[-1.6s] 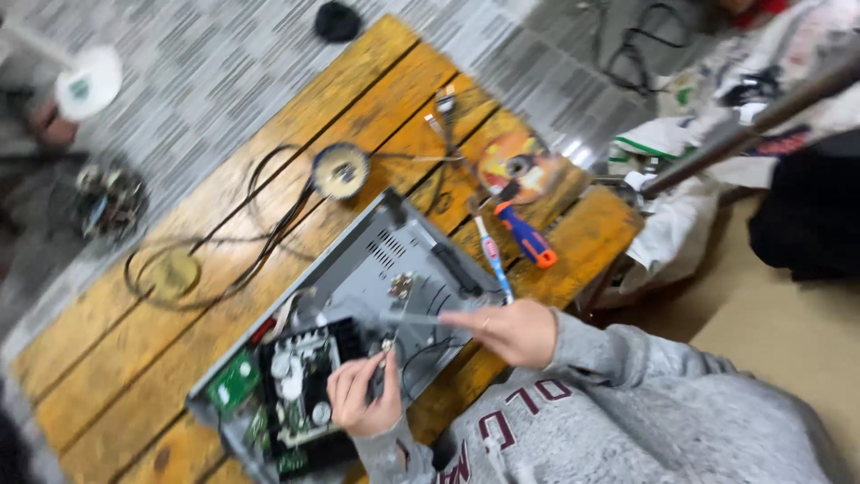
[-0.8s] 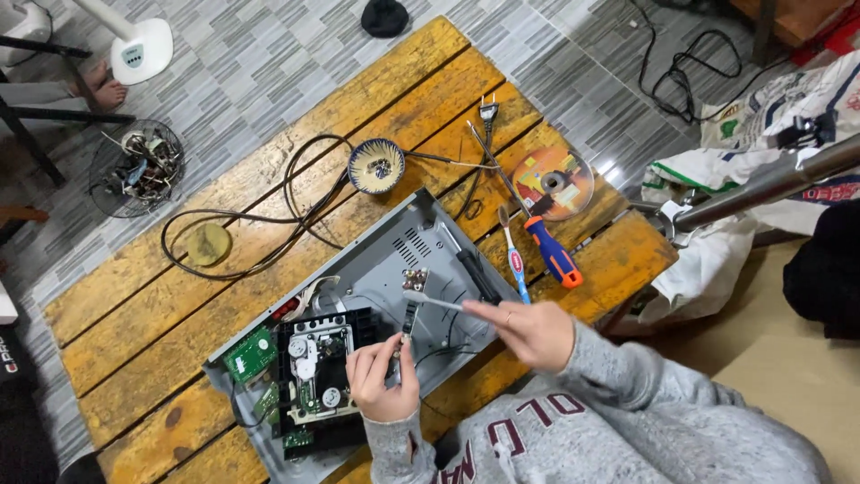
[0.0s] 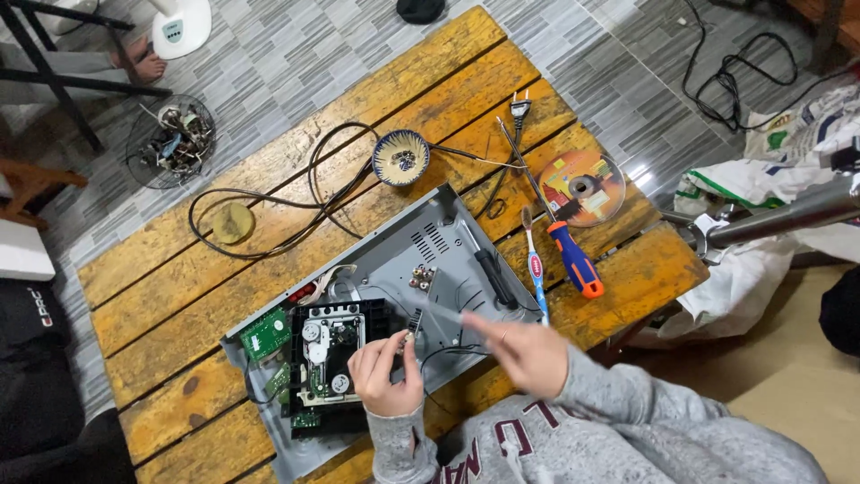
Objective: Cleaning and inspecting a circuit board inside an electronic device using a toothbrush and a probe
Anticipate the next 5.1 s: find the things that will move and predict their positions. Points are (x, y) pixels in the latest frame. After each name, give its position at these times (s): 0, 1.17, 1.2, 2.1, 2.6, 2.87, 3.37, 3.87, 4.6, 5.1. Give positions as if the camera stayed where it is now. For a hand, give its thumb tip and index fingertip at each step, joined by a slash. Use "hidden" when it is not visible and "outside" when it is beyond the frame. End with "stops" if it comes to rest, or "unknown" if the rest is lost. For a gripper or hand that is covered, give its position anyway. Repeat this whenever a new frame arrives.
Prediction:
gray toothbrush: (460, 319) (453, 316) (448, 324) (461, 322) (471, 310) (469, 315) (460, 348) (457, 343) (471, 338) (471, 332)
right hand: (487, 343)/(458, 317) (488, 346)/(461, 321) (488, 350)/(459, 327) (488, 351)/(458, 328) (506, 342)/(476, 317) (500, 348)/(473, 324) (494, 369)/(466, 349) (491, 365)/(464, 344) (496, 346)/(485, 330) (495, 342)/(488, 322)

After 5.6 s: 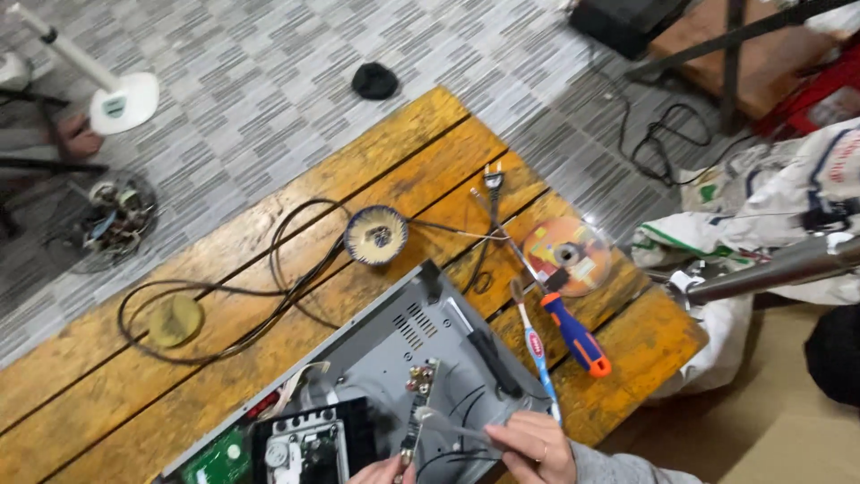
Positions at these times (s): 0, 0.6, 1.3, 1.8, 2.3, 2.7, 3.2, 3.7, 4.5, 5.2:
gray toothbrush: (477, 436) (472, 423) (490, 407) (449, 417) (444, 451) (437, 435) (424, 410) (441, 393) (449, 456) (462, 427)
green circuit board with red audio jacks: (418, 407) (411, 410) (399, 428) (379, 412) (376, 428) (367, 432) (372, 411) (401, 428) (417, 419) (417, 422)
left hand: (410, 461)/(406, 453) (418, 466)/(413, 464) (384, 470)/(384, 460) (369, 462)/(368, 456) (356, 469)/(345, 456) (394, 462)/(335, 456) (418, 466)/(342, 446) (434, 482)/(364, 446) (437, 483)/(380, 438) outside/(377, 440)
right hand: (504, 452)/(488, 426) (499, 444)/(484, 419) (525, 441)/(502, 407) (492, 449)/(463, 423) (483, 474)/(447, 461) (481, 467)/(445, 444) (466, 433)/(433, 417) (475, 415)/(452, 392) (488, 477)/(458, 454) (498, 445)/(475, 440)

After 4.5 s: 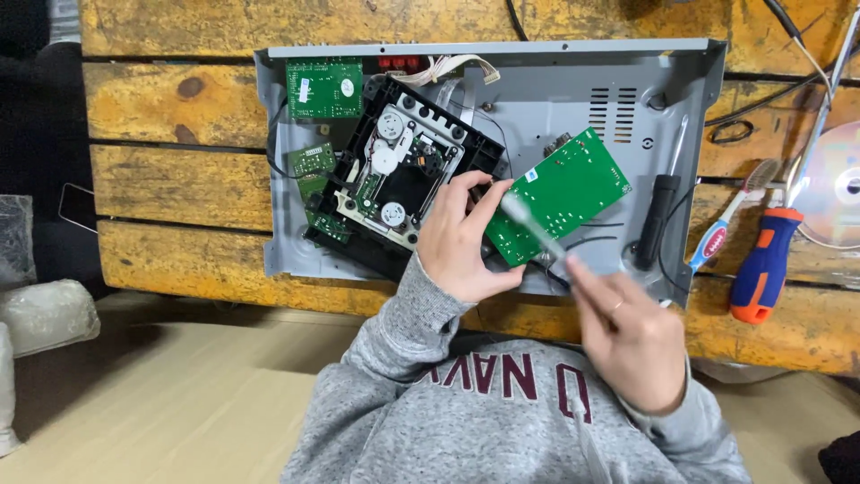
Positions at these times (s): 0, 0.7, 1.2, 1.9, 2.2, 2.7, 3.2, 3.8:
gray toothbrush: (556, 251) (583, 239) (562, 254) (608, 228) (567, 253) (568, 234) (563, 236) (640, 195)
left hand: (523, 261)/(507, 184) (513, 262)/(507, 184) (514, 263)/(509, 183) (522, 261)/(509, 184) (523, 262)/(511, 181) (527, 254)/(511, 171) stops
right hand: (575, 295)/(573, 257) (603, 280)/(588, 260) (592, 298)/(573, 271) (618, 271)/(613, 241) (590, 292)/(578, 263) (606, 283)/(582, 241) (592, 283)/(580, 242) (654, 238)/(656, 200)

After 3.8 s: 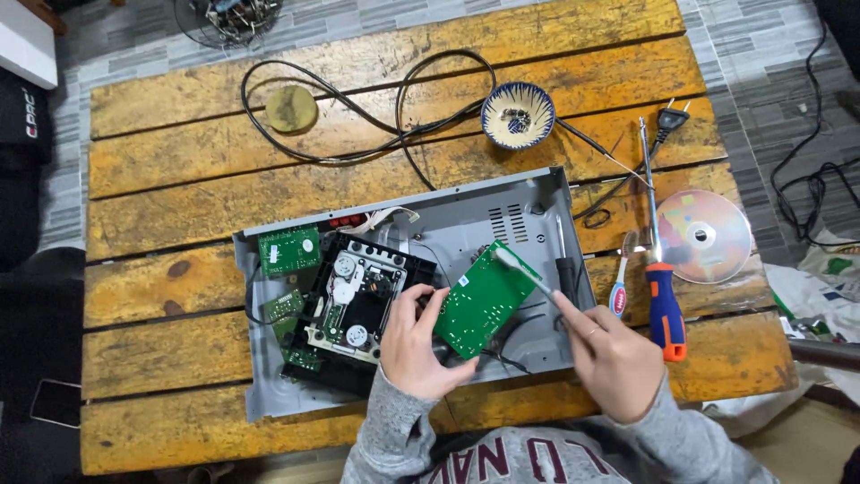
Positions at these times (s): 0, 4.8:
gray toothbrush: (547, 290) (742, 232)
right hand: (571, 321)/(558, 292) (728, 265)/(736, 265)

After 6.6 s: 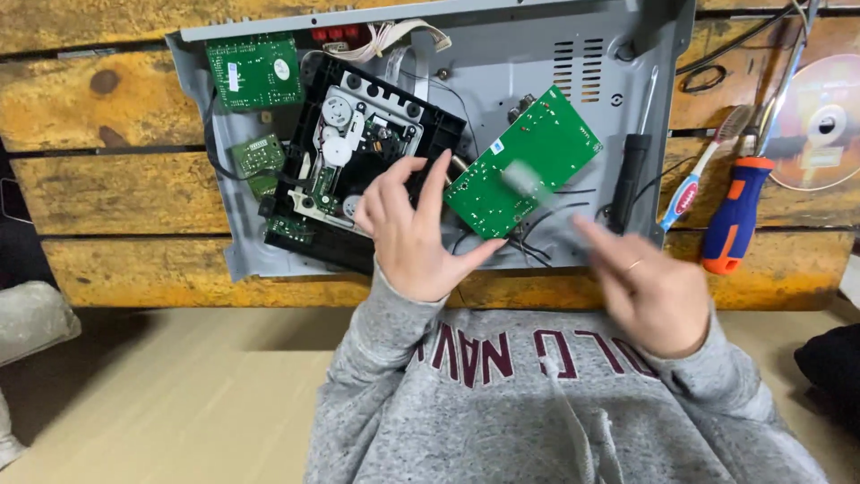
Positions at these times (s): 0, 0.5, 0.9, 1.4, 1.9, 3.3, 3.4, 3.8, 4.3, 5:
gray toothbrush: (571, 215) (531, 217) (576, 165) (578, 184) (576, 211) (599, 224) (674, 207) (713, 212) (736, 187) (569, 161)
green circuit board with red audio jacks: (524, 164) (521, 165) (520, 167) (521, 160) (519, 166) (517, 167) (511, 169) (506, 117) (521, 95) (525, 147)
left hand: (509, 239)/(447, 161) (504, 229)/(463, 164) (502, 231)/(462, 166) (505, 228)/(462, 162) (502, 232)/(462, 165) (497, 220)/(459, 153) (492, 217)/(459, 155) (480, 162)/(456, 126) (504, 242)/(493, 220) (517, 214)/(488, 168)
right hand: (605, 255)/(589, 214) (589, 251)/(562, 212) (594, 239)/(567, 189) (604, 240)/(581, 196) (616, 261)/(589, 215) (628, 274)/(617, 240) (674, 260)/(686, 224) (701, 257)/(731, 221) (718, 242)/(748, 195) (588, 214)/(574, 165)

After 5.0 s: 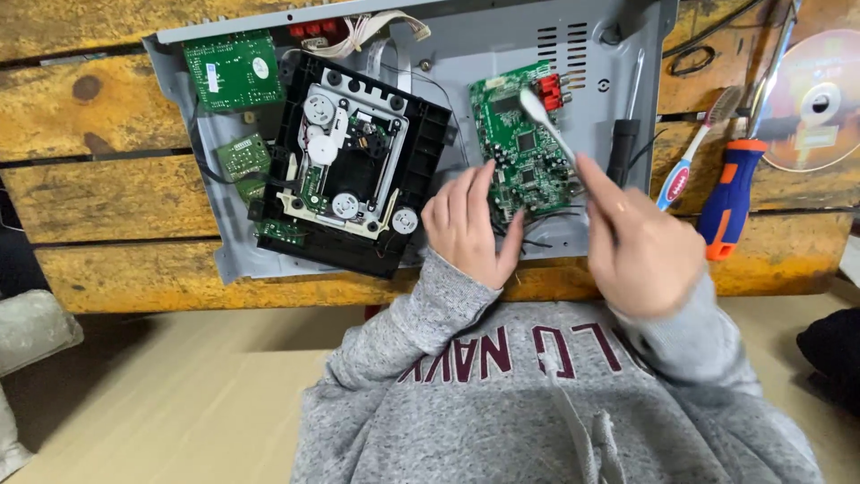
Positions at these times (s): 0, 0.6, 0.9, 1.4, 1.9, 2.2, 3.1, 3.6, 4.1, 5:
gray toothbrush: (571, 155) (534, 178) (577, 180) (571, 189) (597, 166) (561, 200) (562, 159) (547, 177) (557, 179) (535, 124)
left hand: (519, 211)/(489, 164) (503, 213)/(482, 161) (499, 211)/(474, 154) (491, 206)/(475, 156) (491, 209)/(467, 154) (489, 205)/(469, 156) (492, 203)/(478, 155) (493, 201)/(477, 155) stops
right hand: (591, 209)/(576, 159) (575, 221)/(555, 172) (602, 228)/(583, 179) (602, 242)/(584, 195) (618, 233)/(598, 184) (612, 239)/(581, 196) (593, 212)/(573, 164) (575, 218)/(557, 178) (590, 218)/(568, 178) (550, 181)/(545, 127)

